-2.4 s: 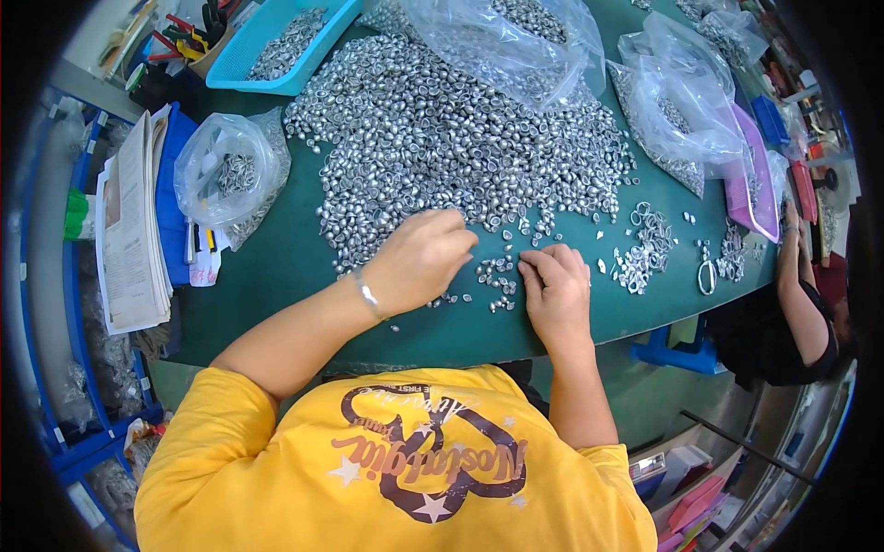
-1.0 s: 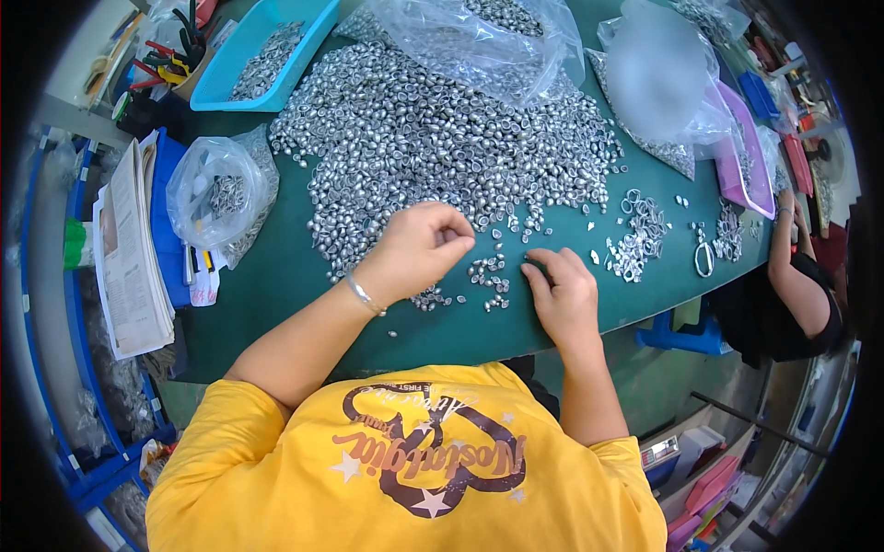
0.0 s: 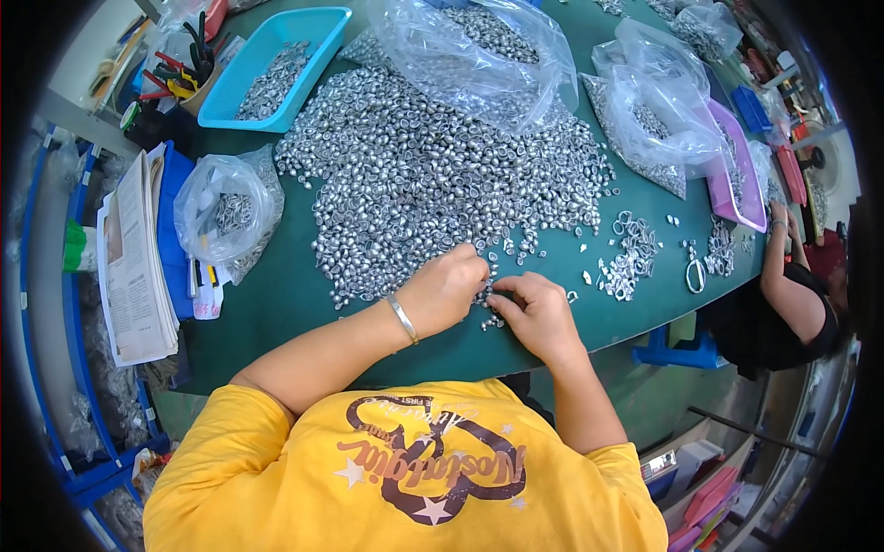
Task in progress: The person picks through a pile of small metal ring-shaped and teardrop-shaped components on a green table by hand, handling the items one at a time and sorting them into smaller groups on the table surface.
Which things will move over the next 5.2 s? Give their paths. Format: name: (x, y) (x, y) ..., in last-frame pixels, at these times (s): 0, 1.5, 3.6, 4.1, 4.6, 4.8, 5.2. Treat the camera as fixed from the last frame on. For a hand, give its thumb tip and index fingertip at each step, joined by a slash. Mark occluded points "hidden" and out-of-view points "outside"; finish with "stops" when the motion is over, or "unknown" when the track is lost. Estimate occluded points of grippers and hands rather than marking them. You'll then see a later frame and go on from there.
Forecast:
handful of silver teardrop pieces: hidden hidden (443, 273) (446, 282) (446, 287) stops
left hand: (480, 286)/(480, 279) (486, 270)/(485, 271) (471, 285)/(471, 279) (470, 294)/(469, 285) (471, 300)/(474, 292) (473, 305)/(476, 296) (471, 303)/(475, 300)
right hand: (498, 295)/(503, 287) (502, 274)/(507, 272) (519, 296)/(516, 293) (506, 306)/(504, 300) (505, 317)/(505, 310) (483, 327)/(489, 318) (491, 342)/(495, 332)

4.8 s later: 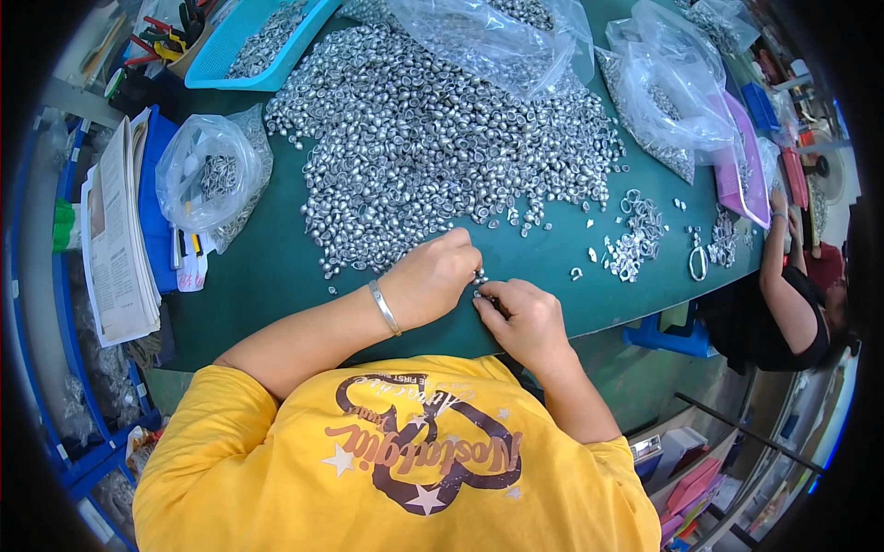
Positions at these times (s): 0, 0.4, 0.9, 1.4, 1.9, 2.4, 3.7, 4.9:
small silver metal piece: hidden hidden (490, 311) (573, 244) hidden hidden hidden hidden
handful of silver teardrop pieces: (444, 258) (444, 263) (446, 272) (449, 280) (441, 264) (434, 249) (455, 253) hidden
left hand: (471, 276)/(474, 268) (471, 275)/(474, 271) (483, 307)/(484, 310) (469, 288)/(479, 291) (451, 277)/(464, 286) (453, 261)/(456, 253) (475, 269)/(477, 268) (440, 254)/(441, 254)
right hand: (481, 301)/(488, 291) (491, 317)/(495, 307) (491, 316)/(496, 306) (580, 245)/(572, 248) (736, 69)/(723, 62) (537, 279)/(536, 272) (508, 289)/(508, 282) (520, 271)/(512, 277)

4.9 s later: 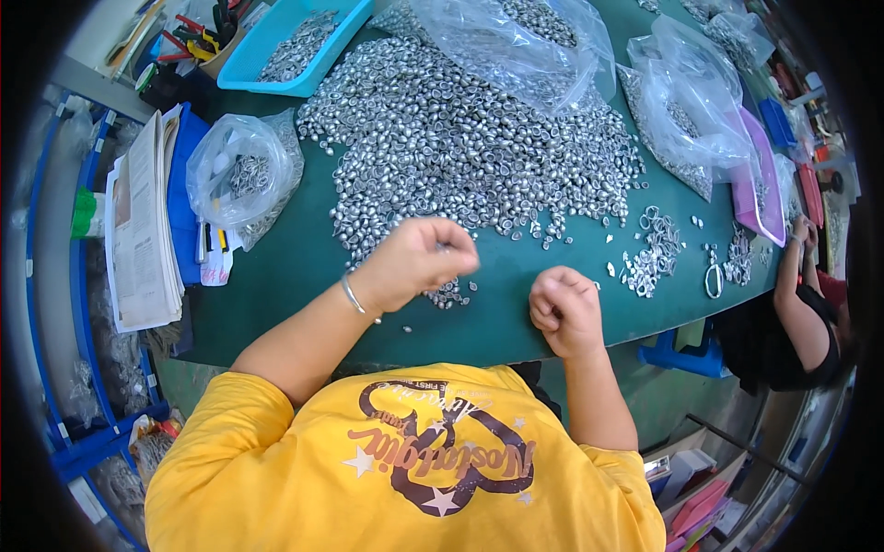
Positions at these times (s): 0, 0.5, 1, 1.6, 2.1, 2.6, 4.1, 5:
handful of silver teardrop pieces: hidden (536, 306) hidden hidden (521, 283) hidden hidden (505, 237)
left hand: (463, 263)/(464, 262) (460, 306)/(464, 294) (413, 237)/(417, 247) (443, 292)/(441, 286) (419, 266)/(424, 264) (406, 242)/(409, 239) (457, 270)/(450, 269) (396, 229)/(405, 231)
right hand: (540, 282)/(531, 288) (516, 281)/(513, 295) (466, 300)/(469, 293) (463, 280)/(464, 274) (496, 261)/(488, 262) (486, 257)/(478, 255) (467, 244)/(472, 240) (477, 234)/(477, 231)

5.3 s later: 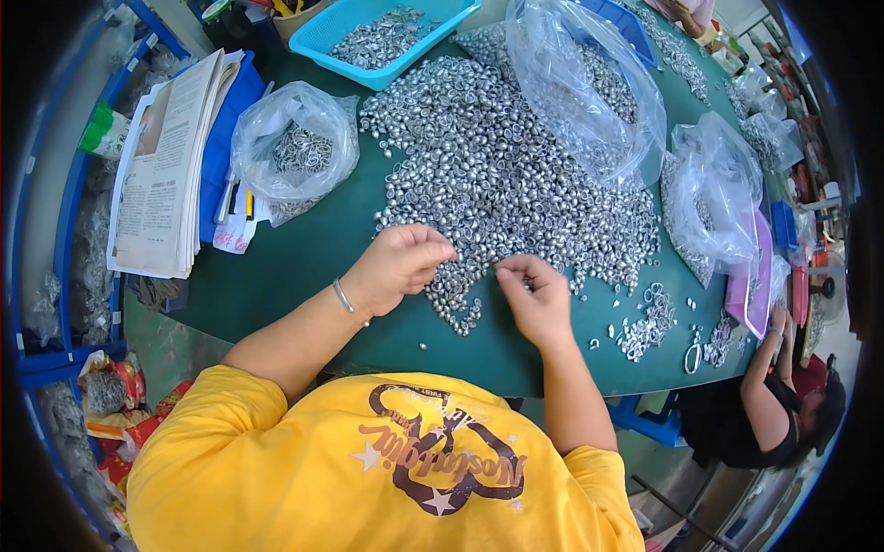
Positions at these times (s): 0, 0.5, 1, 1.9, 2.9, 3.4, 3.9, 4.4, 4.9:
handful of silver teardrop pieces: hidden hidden hidden hidden hidden (424, 257) (453, 255) hidden hidden
handful of silver teardrop pieces: (528, 283) hidden hidden hidden hidden hidden (534, 283) (528, 304) (532, 296)
left hand: (445, 252)/(448, 258) (467, 278)/(461, 278) (462, 269)/(457, 267) (462, 276)/(455, 274) (470, 283)/(466, 276) (458, 246)/(456, 248) (474, 264)/(473, 264) (460, 285)/(458, 277) (453, 281)/(451, 275)
right hand: (508, 272)/(505, 269) (486, 278)/(490, 273) (485, 279)/(489, 278) (534, 271)/(536, 269) (527, 277)/(523, 281) (519, 276)/(512, 276) (507, 272)/(506, 267) (507, 279)/(503, 281) (511, 274)/(505, 274)

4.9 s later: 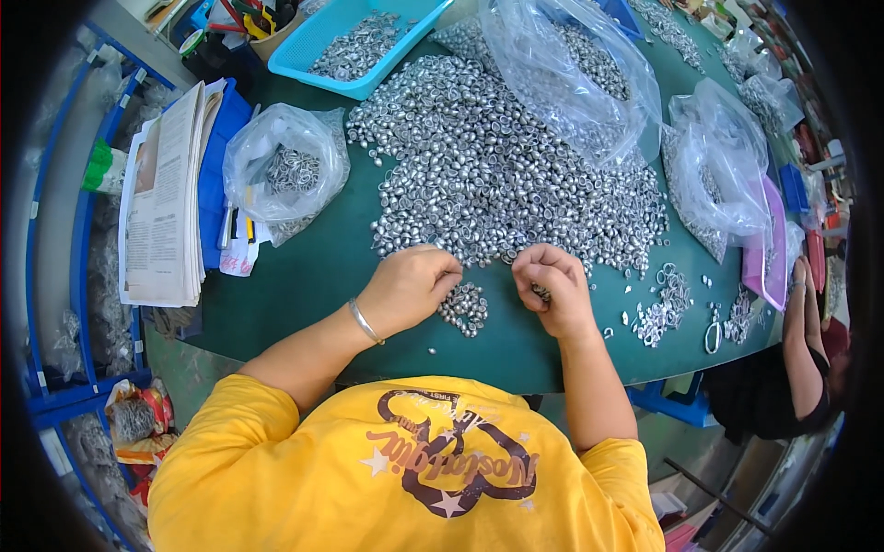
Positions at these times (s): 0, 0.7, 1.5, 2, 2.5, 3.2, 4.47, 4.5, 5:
handful of silver teardrop pieces: hidden hidden hidden hidden hidden hidden (590, 260) (613, 252) hidden
handful of silver teardrop pieces: (540, 291) hidden hidden hidden hidden hidden (590, 260) (613, 252) hidden
left hand: (459, 282)/(457, 277) (456, 285)/(456, 281) (458, 293)/(459, 287) (460, 280)/(460, 274) (462, 274)/(465, 267) (458, 295)/(462, 287) (498, 253)/(522, 229) (484, 248)/(506, 223) (420, 271)/(425, 253)
right hand: (517, 271)/(511, 272) (514, 280)/(507, 279) (481, 286)/(479, 279) (480, 284)/(480, 279) (477, 296)/(475, 289) (484, 297)/(483, 291) (606, 226)/(591, 236) (635, 218)/(621, 233) (748, 187)/(738, 175)

